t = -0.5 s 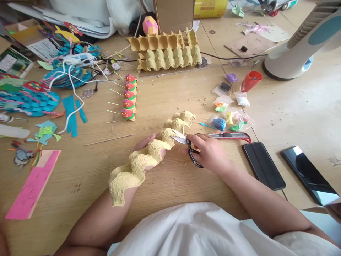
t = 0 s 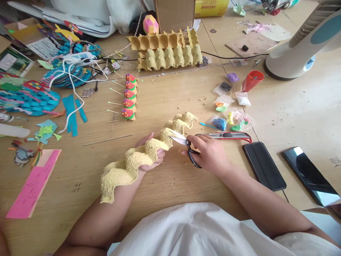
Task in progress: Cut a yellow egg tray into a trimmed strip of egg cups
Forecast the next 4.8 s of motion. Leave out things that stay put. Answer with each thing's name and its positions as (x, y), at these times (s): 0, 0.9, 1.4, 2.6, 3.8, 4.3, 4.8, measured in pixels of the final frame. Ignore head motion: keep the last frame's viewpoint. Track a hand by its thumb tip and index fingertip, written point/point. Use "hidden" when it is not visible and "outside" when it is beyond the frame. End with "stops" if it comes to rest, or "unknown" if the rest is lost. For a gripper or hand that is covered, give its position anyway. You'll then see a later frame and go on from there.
yellow egg tray strip: (149, 153) (148, 149) (147, 148) (178, 147) (166, 140) stops
black-handled scissors: (189, 146) (188, 144) (190, 142) (203, 134) (189, 148) (188, 149) (190, 146)
left hand: (155, 131)/(161, 143) (159, 134)/(159, 144) (156, 130)/(157, 143) (173, 148)/(176, 139) (163, 136)/(168, 133) stops
right hand: (183, 150)/(186, 141) (185, 148)/(188, 142) (186, 145)/(190, 141) (190, 142)/(195, 132) (183, 154)/(184, 146) (179, 156)/(183, 149) (179, 153)/(187, 148)

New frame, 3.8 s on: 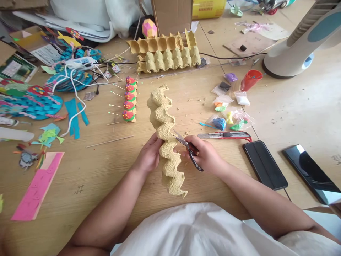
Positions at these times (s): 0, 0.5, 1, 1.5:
black-handled scissors: (189, 148) (188, 149) (190, 146) (194, 142)
left hand: (163, 136)/(167, 134) (163, 137)/(168, 134) (164, 137)/(169, 135) (160, 132)/(162, 128)

